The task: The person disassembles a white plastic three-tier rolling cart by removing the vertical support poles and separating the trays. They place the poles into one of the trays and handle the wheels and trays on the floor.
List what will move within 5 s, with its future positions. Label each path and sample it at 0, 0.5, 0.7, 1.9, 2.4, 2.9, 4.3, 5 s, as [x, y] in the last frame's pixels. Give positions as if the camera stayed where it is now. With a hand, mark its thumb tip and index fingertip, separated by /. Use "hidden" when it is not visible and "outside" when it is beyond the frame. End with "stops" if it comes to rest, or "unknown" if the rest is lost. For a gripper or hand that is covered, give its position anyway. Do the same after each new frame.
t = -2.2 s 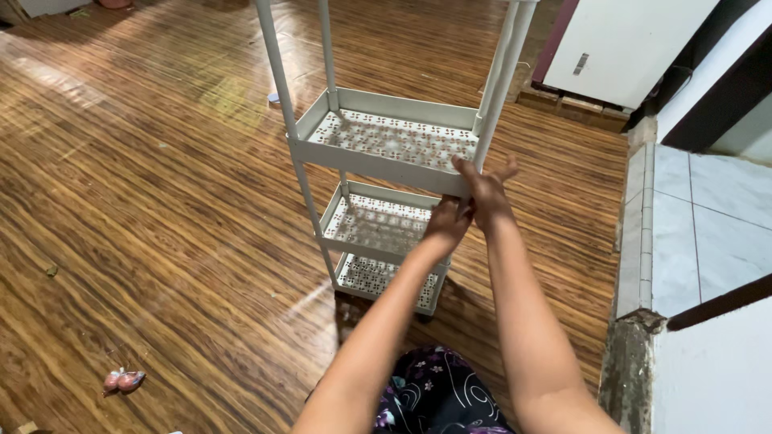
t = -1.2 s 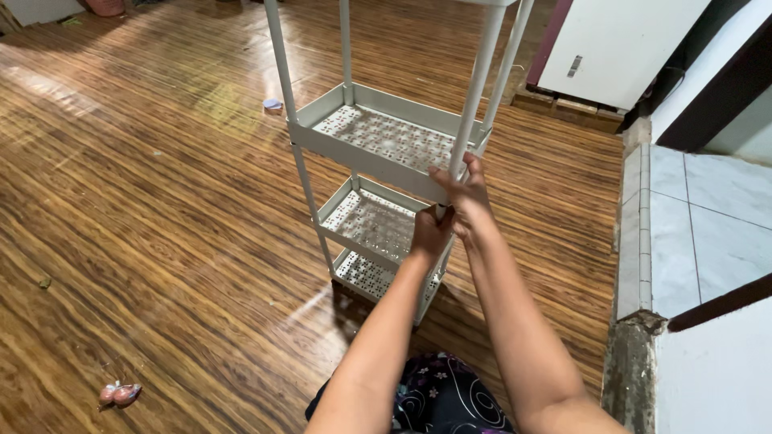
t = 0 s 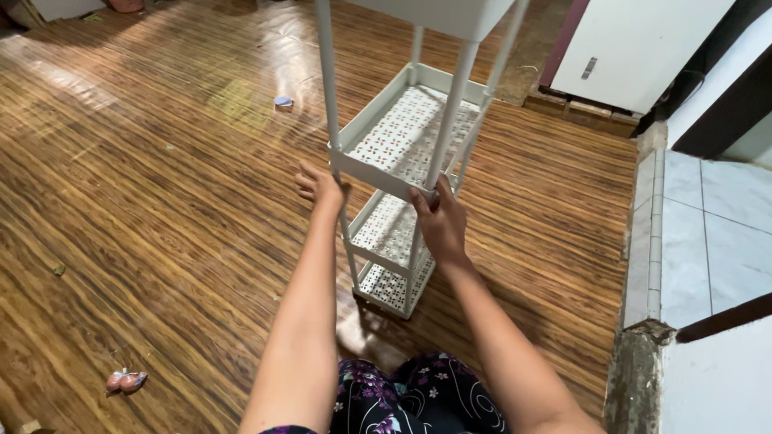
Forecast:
white cart upper two-tray section with black hooks: [416, 84] [413, 86] [416, 85] [440, 79] [447, 64] [409, 75] [432, 71] [577, 106]
white cart lower two-tray section with wheels: [390, 247] [384, 252] [385, 253] [416, 239] [418, 226] [391, 237] [385, 233] [370, 217]
white plastic support pole: [466, 163] [475, 161] [475, 174] [495, 174] [501, 194] [430, 250] [423, 220] [374, 191]
white plastic support pole: hidden hidden hidden hidden [467, 176] hidden [462, 208] [435, 170]
white plastic support pole: [416, 241] [404, 242] [407, 241] [397, 235] [358, 207] [322, 174] [313, 168] [295, 138]
white plastic support pole: [341, 211] [336, 208] [335, 211] [341, 190] hidden hidden [364, 138] [350, 110]
left hand: [352, 179]/[308, 166] [419, 224]/[422, 206] [416, 220]/[417, 210] [408, 209]/[406, 201] [360, 169]/[357, 162] [439, 227]/[439, 214] [428, 207]/[430, 212] [385, 174]/[381, 193]
right hand: [414, 193]/[422, 187] [391, 199]/[416, 187] [387, 202]/[411, 208] [526, 100]/[564, 88] [514, 135]/[518, 136] [421, 190]/[449, 185] [450, 133]/[463, 147] [514, 169]/[517, 189]

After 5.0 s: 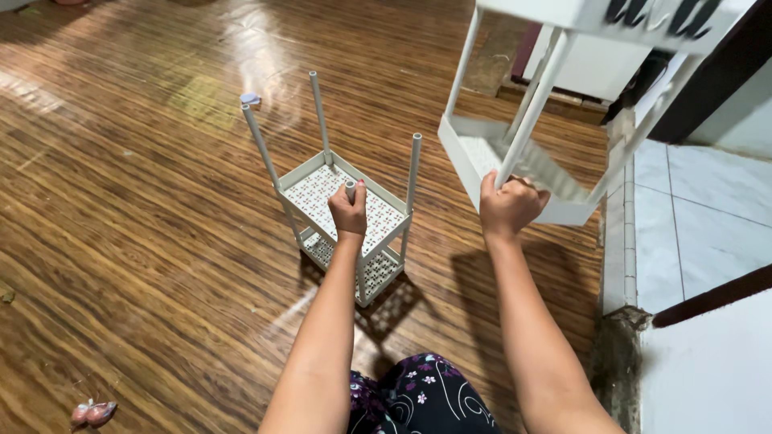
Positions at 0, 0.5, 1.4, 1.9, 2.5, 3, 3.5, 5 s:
white cart upper two-tray section with black hooks: [555, 108] [473, 211] [459, 241] stops
white cart lower two-tray section with wheels: [347, 227] [348, 205] [345, 195] [346, 211] [340, 235] [348, 256] [351, 263] [348, 257]
white plastic support pole: [351, 199] [351, 191] [355, 185] [371, 193] [400, 203] [425, 220] [423, 253] [421, 252]
white plastic support pole: [413, 175] [411, 161] [410, 155] [413, 159] [417, 157] [421, 167] [431, 185] [431, 184]
white plastic support pole: [262, 147] [264, 134] [265, 130] [259, 152] [253, 192] [253, 226] stops
white plastic support pole: [321, 115] [320, 100] [319, 97] [309, 113] [290, 139] [278, 163] [287, 164] [290, 159]
left hand: [361, 181]/[358, 200] [360, 176]/[359, 195] [363, 171]/[361, 190] [381, 180]/[378, 198] [417, 190]/[410, 207] [435, 217]/[427, 206] [413, 307]/[412, 291] [405, 289]/[406, 283]
right hand: [493, 172]/[497, 192] [449, 254]/[458, 266] [407, 268]/[419, 274] [410, 260]/[412, 263] [398, 252]/[398, 240] [417, 245]/[413, 237] [403, 250]/[410, 276] [407, 252]/[405, 275]

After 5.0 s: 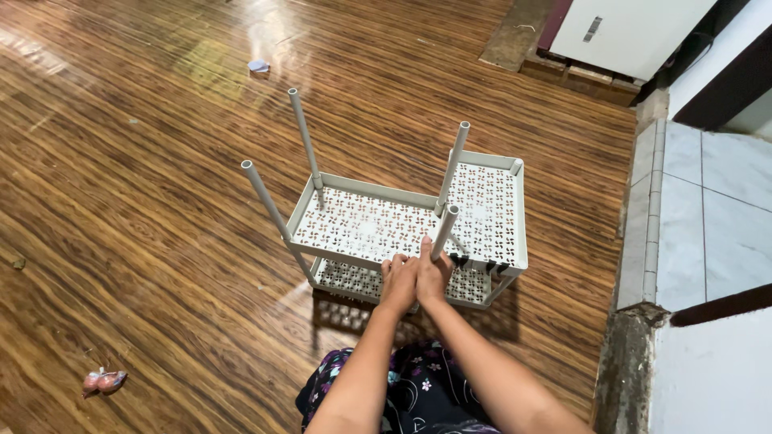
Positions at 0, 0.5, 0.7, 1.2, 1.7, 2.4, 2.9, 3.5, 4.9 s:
white cart lower two-tray section with wheels: [364, 239] [359, 236] [358, 239] [367, 238] [364, 238] [357, 233] [355, 233] [360, 246] [442, 261]
white plastic support pole: [442, 237] [528, 137] [469, 161] [355, 249] [434, 228] stops
white plastic support pole: [454, 165] [449, 165] [447, 157] [454, 170] [453, 174] [452, 181] [424, 102] [351, 244] [434, 227]
white plastic support pole: [267, 201] [260, 201] [256, 209] [275, 202] [275, 193] [274, 172] [274, 164] [260, 188] [280, 69]
white plastic support pole: [305, 134] [300, 132] [295, 134] [307, 136] [305, 139] [308, 133] [310, 128] [311, 133] [399, 149]
left hand: [422, 274]/[423, 267] [424, 283]/[421, 271] [424, 280]/[420, 271] [412, 274]/[409, 270] [448, 241]/[422, 202] [434, 242]/[427, 202] [432, 233]/[418, 205] [338, 258]/[302, 238] [368, 245]/[360, 230]
right hand: [426, 236]/[422, 259] [473, 153]/[471, 180] [434, 181]/[445, 205] [401, 249]/[391, 246] [437, 183]/[437, 195] [432, 193]/[437, 214] [422, 146]/[426, 150] [376, 276]/[377, 239] [315, 142]/[329, 173]

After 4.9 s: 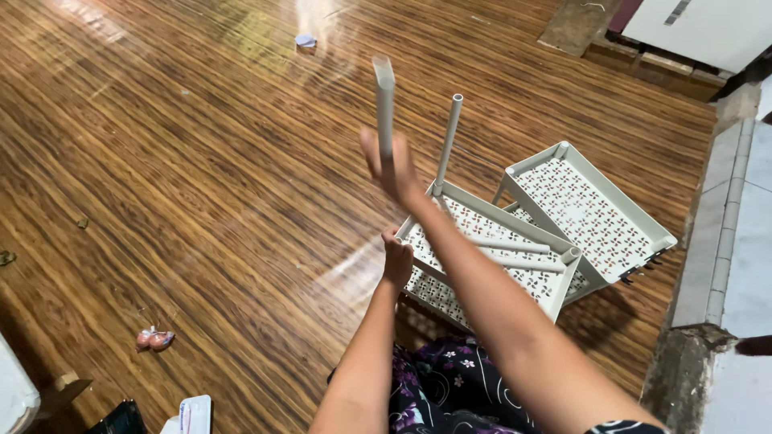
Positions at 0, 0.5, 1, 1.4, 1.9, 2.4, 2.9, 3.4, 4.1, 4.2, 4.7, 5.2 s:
white plastic support pole: [385, 127] [482, 226] [497, 216] [514, 206] stops
white plastic support pole: [449, 141] [440, 139] [437, 137] [428, 159] [430, 157] [434, 152] [438, 143] [429, 139] [432, 116] [436, 183] [469, 234] [469, 234]
left hand: [408, 240]/[401, 224] [400, 243]/[388, 226] [423, 219]/[417, 185] [414, 201]/[419, 185] [411, 210]/[418, 186] [413, 206]/[422, 185] [416, 204]/[424, 186] [413, 198]/[417, 178] [418, 200]/[422, 184] [418, 198]/[416, 187] [376, 222]/[400, 232] [389, 288]/[394, 275]
right hand: [366, 138]/[378, 170] [482, 238]/[484, 224] [421, 151]/[426, 148] [417, 148]/[421, 178] [415, 151]/[423, 173] [420, 152]/[431, 170] [426, 146]/[440, 164] [420, 147]/[419, 161] [438, 154]/[438, 159] [457, 203]/[454, 191] [462, 276]/[466, 257] [416, 302]/[428, 298]

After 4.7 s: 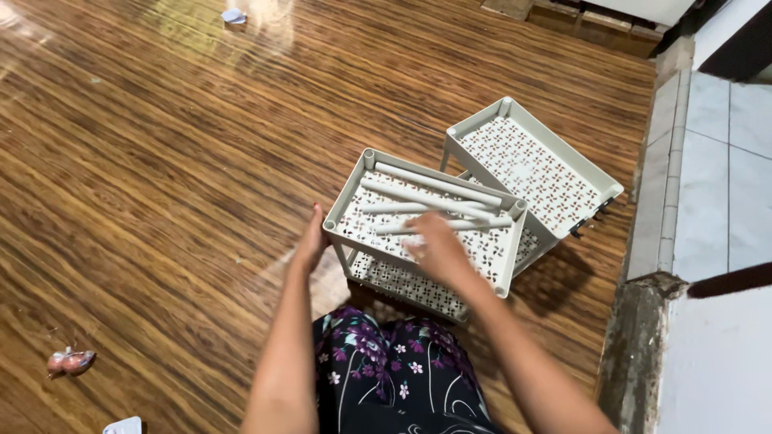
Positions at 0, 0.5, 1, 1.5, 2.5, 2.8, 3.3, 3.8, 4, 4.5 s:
white cart lower two-tray section with wheels: [425, 227] [421, 240] [408, 240] [422, 237] [432, 246] [422, 237] [395, 232] [370, 207] [373, 205] [377, 217]
left hand: [317, 204]/[345, 213] [337, 271]/[341, 257] [334, 264]/[334, 252] [340, 270]/[336, 251] [353, 257]/[352, 252] [335, 245]/[335, 235] [335, 233]/[292, 231] [395, 283]/[394, 267] [385, 286]/[382, 269] [386, 287]/[381, 271]
right hand: [401, 248]/[405, 228] [356, 280]/[368, 274] [338, 276]/[361, 273] [315, 278]/[299, 254] [337, 274]/[338, 266] [325, 257]/[284, 240] [426, 289]/[438, 284] [343, 254]/[359, 257] [330, 274]/[341, 242] [344, 265]/[349, 248]

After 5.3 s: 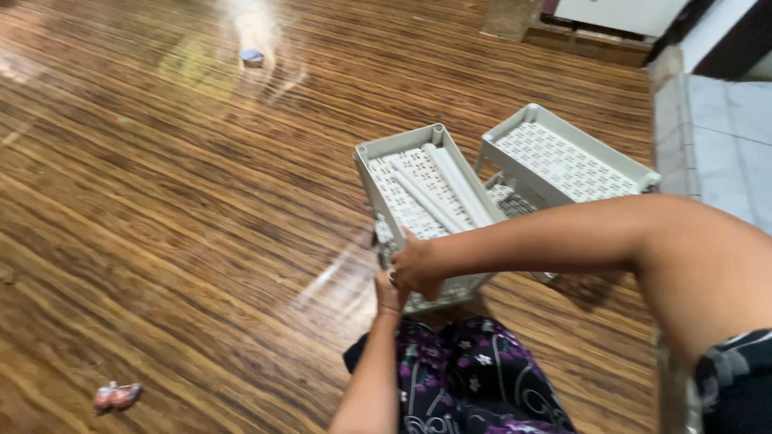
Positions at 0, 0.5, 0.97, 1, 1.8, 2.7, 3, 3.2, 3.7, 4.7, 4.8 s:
white cart lower two-tray section with wheels: [428, 207] [418, 217] [423, 205] [423, 204] [460, 238] [469, 236] [464, 232] [463, 232] [471, 232] stops
left hand: [417, 273]/[412, 270] [399, 277]/[397, 281] [389, 253]/[374, 249] [389, 252]/[369, 246] [393, 291]/[389, 277] [425, 297]/[415, 277] [422, 300]/[410, 279] [420, 300]/[408, 279] [431, 302]/[419, 279] [413, 288]/[405, 264] [406, 283]/[401, 273]
right hand: [431, 292]/[414, 296] [400, 284]/[368, 274] [447, 264]/[450, 253] [442, 263]/[446, 253] [370, 250]/[375, 254] [399, 301]/[391, 295] [393, 301]/[390, 295] [402, 298]/[397, 289] [402, 296]/[397, 294] [382, 288]/[374, 273] [382, 286]/[355, 261]

